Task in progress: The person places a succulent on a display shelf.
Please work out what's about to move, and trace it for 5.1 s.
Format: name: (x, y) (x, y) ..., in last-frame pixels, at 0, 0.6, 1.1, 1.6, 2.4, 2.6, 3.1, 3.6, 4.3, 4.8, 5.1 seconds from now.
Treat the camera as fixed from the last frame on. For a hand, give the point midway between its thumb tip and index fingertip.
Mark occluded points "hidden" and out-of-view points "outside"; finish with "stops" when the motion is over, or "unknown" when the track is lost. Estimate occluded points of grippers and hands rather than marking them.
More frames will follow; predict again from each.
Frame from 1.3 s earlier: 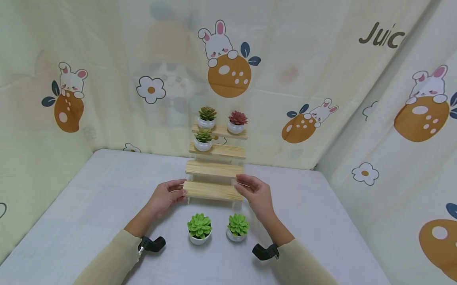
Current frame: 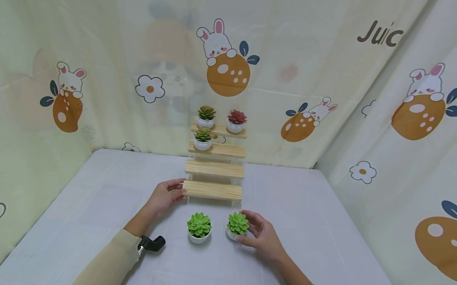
small bright green succulent in white pot: (238, 226) (237, 226) (237, 223) (237, 212) (235, 195) (236, 192) (236, 182) (237, 172) (234, 158) (235, 148) (235, 144)
right hand: (246, 221) (244, 225) (243, 222) (244, 211) (243, 194) (243, 191) (243, 182) (243, 172) (241, 158) (242, 148) (241, 145)

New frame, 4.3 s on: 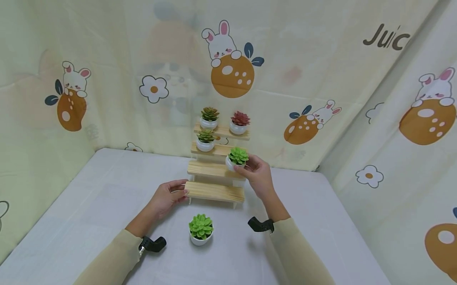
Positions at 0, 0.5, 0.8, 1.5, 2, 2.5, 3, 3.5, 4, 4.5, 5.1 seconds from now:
small bright green succulent in white pot: (237, 160) (238, 150) (238, 146) (236, 144) stops
right hand: (244, 160) (245, 150) (244, 146) (243, 145) (244, 145) (247, 146) (254, 156) (251, 179) (240, 205) (222, 223) (208, 225)

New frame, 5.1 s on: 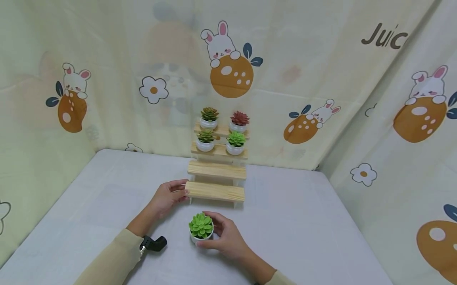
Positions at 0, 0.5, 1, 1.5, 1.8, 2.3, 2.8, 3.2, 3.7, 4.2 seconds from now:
larger bright green succulent in white pot: (201, 229) (201, 229) (201, 229) (202, 228) (203, 224) (206, 207) (206, 192) (206, 181) (205, 169) (204, 163)
right hand: (209, 224) (207, 225) (208, 225) (209, 225) (210, 220) (213, 204) (214, 189) (214, 178) (214, 167) (214, 160)

